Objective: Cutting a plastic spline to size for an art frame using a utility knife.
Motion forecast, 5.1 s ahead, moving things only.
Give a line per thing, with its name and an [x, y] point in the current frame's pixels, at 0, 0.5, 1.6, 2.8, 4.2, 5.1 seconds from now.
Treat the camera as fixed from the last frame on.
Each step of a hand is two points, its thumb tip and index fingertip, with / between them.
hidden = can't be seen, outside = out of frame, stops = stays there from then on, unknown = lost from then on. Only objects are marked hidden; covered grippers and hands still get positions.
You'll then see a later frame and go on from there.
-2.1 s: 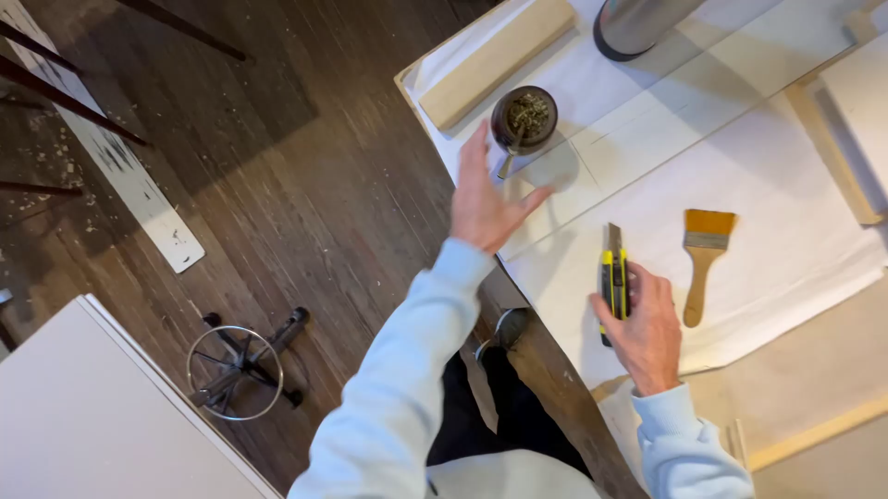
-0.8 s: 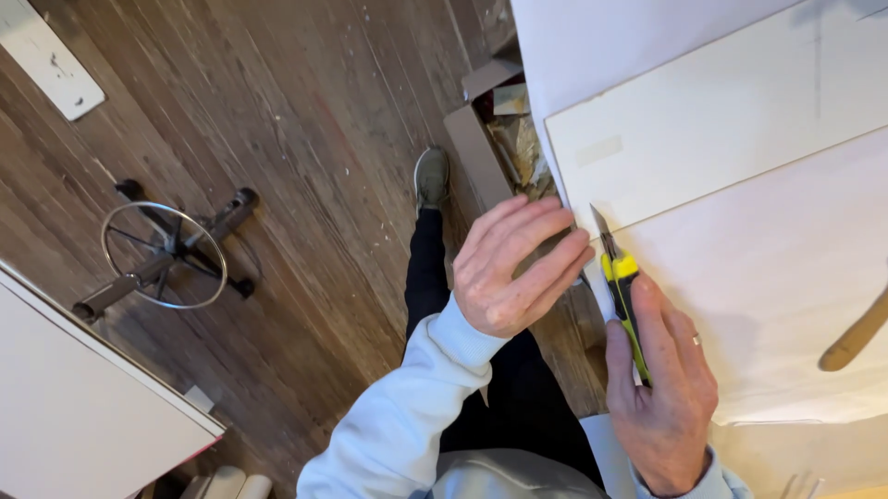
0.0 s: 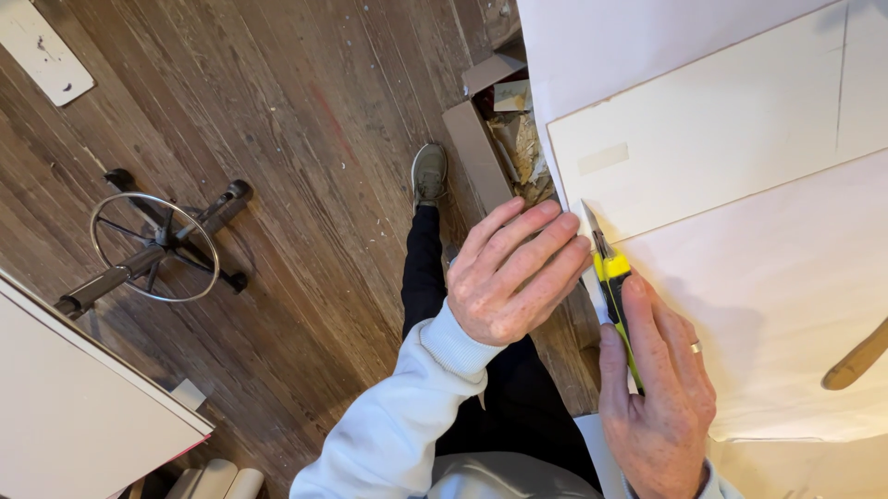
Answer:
left hand: [587, 249]/[582, 240] [582, 245]/[582, 231] [580, 251]/[573, 237] [572, 241]/[570, 235] stops
right hand: [605, 338]/[628, 284] [603, 337]/[620, 283] [603, 343]/[618, 281] [616, 343]/[643, 295] [599, 342]/[619, 280] [604, 352]/[623, 297]

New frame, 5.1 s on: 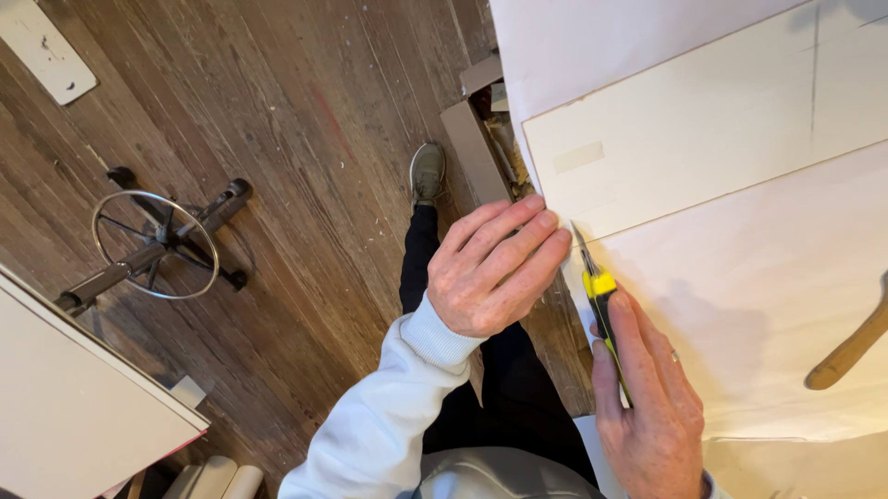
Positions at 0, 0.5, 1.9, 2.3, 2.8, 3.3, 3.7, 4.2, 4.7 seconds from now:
yellow and black utility knife: [602, 305] [608, 288] [604, 287] [603, 294] [614, 296] [605, 283] [604, 282] [603, 282] [606, 297]
right hand: [597, 356]/[617, 300] [599, 339]/[622, 284] [595, 344]/[615, 285] [596, 350]/[615, 289] [603, 342]/[629, 290] [596, 333]/[618, 278] [594, 335]/[615, 277] [595, 337]/[616, 279] [601, 349]/[617, 292]

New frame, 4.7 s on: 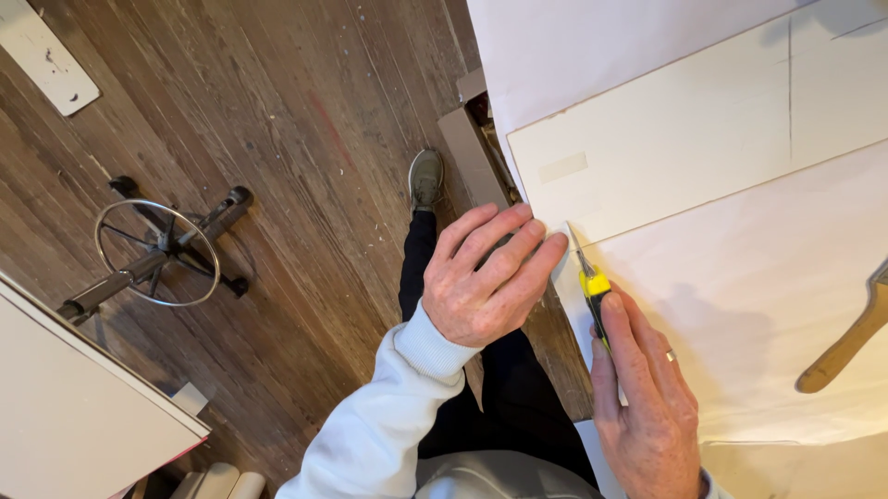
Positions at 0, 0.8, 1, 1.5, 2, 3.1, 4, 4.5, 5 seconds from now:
yellow and black utility knife: [598, 305] [600, 287] [598, 286] [598, 286] [600, 297] [601, 282] [599, 286] [599, 293] [600, 276]
left hand: [550, 245]/[558, 233] [552, 241]/[570, 227] [552, 245]/[569, 228] [553, 246]/[562, 234] [550, 242]/[561, 227] [550, 243]/[572, 224] [548, 243]/[563, 227] [546, 239]/[562, 224] [545, 248]/[572, 220]
right hand: [594, 357]/[608, 300] [593, 332]/[612, 282] [590, 333]/[610, 280] [591, 339]/[611, 283] [595, 346]/[613, 290] [594, 330]/[615, 277] [593, 336]/[613, 282] [595, 342]/[611, 289] [592, 323]/[615, 270]

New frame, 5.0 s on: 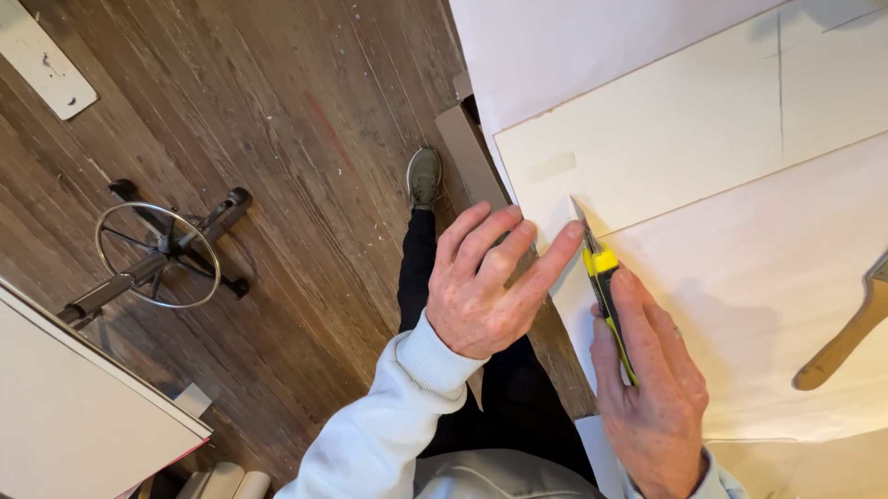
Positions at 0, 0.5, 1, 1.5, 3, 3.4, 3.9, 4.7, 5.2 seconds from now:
left hand: [547, 255]/[574, 228] [549, 254]/[572, 226] [549, 252]/[570, 224] [548, 247]/[564, 224] [551, 251]/[573, 216] [548, 247]/[570, 215] [552, 243]/[563, 213] [545, 248]/[561, 214] [543, 249]/[575, 209]

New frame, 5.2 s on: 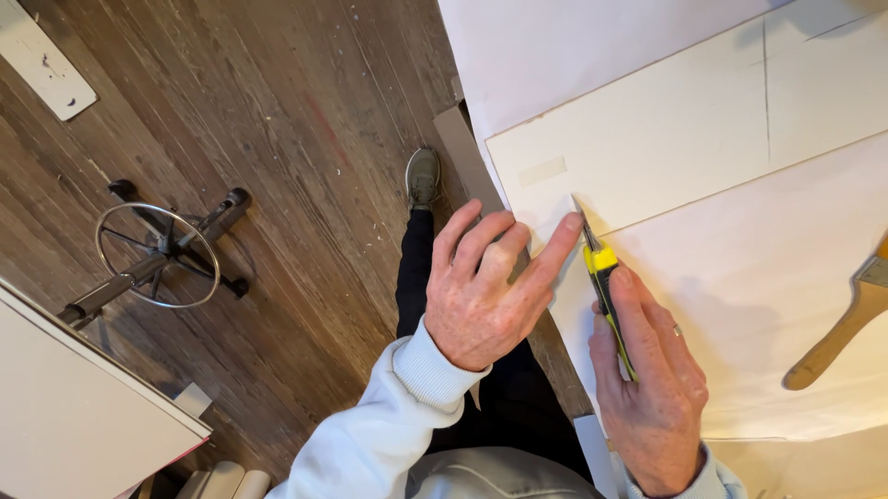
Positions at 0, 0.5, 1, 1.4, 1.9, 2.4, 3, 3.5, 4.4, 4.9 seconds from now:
yellow and black utility knife: [604, 280] [605, 275] [613, 282] [622, 290] [797, 382] outside outside stops
left hand: [543, 258]/[573, 219] [542, 259]/[571, 218] [539, 257]/[549, 231] [539, 251]/[547, 236] [561, 262]/[568, 251] [613, 352]/[640, 355] [726, 480]/[772, 429] [776, 490]/[830, 447] [844, 370]/[813, 346] outside
right hand: [596, 324]/[618, 275] [596, 327]/[612, 272] [597, 335]/[611, 278] [602, 337]/[618, 285] [662, 365]/[733, 328] [733, 370]/[834, 364] outside outside outside outside

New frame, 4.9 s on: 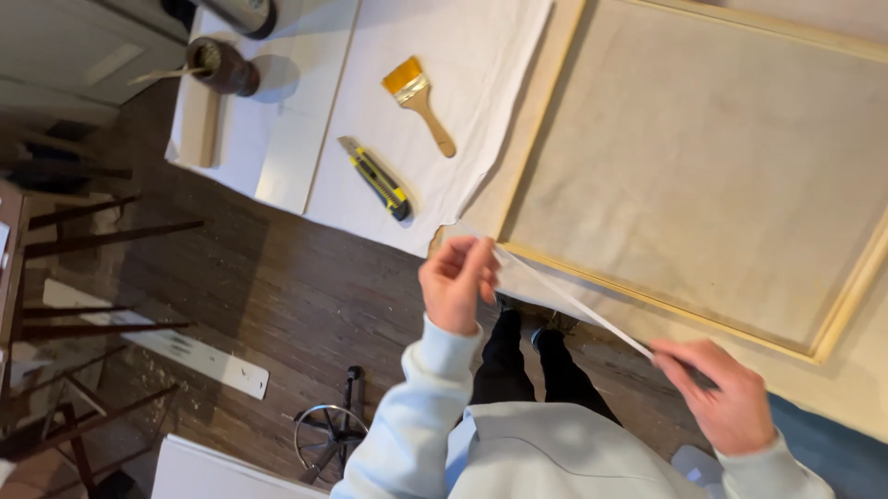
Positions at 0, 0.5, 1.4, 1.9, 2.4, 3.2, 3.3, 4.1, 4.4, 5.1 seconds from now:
long white plastic spline: [597, 317] [632, 350] [786, 259] [750, 325] [703, 327] [792, 397] [815, 406] [805, 429] [780, 423] [767, 411]
left hand: [485, 244]/[488, 246] [527, 328]/[535, 314] [534, 304]/[534, 245] [544, 352]/[586, 312] [551, 319]/[563, 299] [582, 294]/[596, 285] [590, 299]/[607, 290] [649, 380]/[657, 355] [632, 372]/[639, 348] [627, 340]/[634, 330]
right hand: [657, 366]/[658, 347] [714, 385]/[717, 372] [762, 394]/[769, 376] outside [875, 363]/[872, 361] outside outside outside outside outside

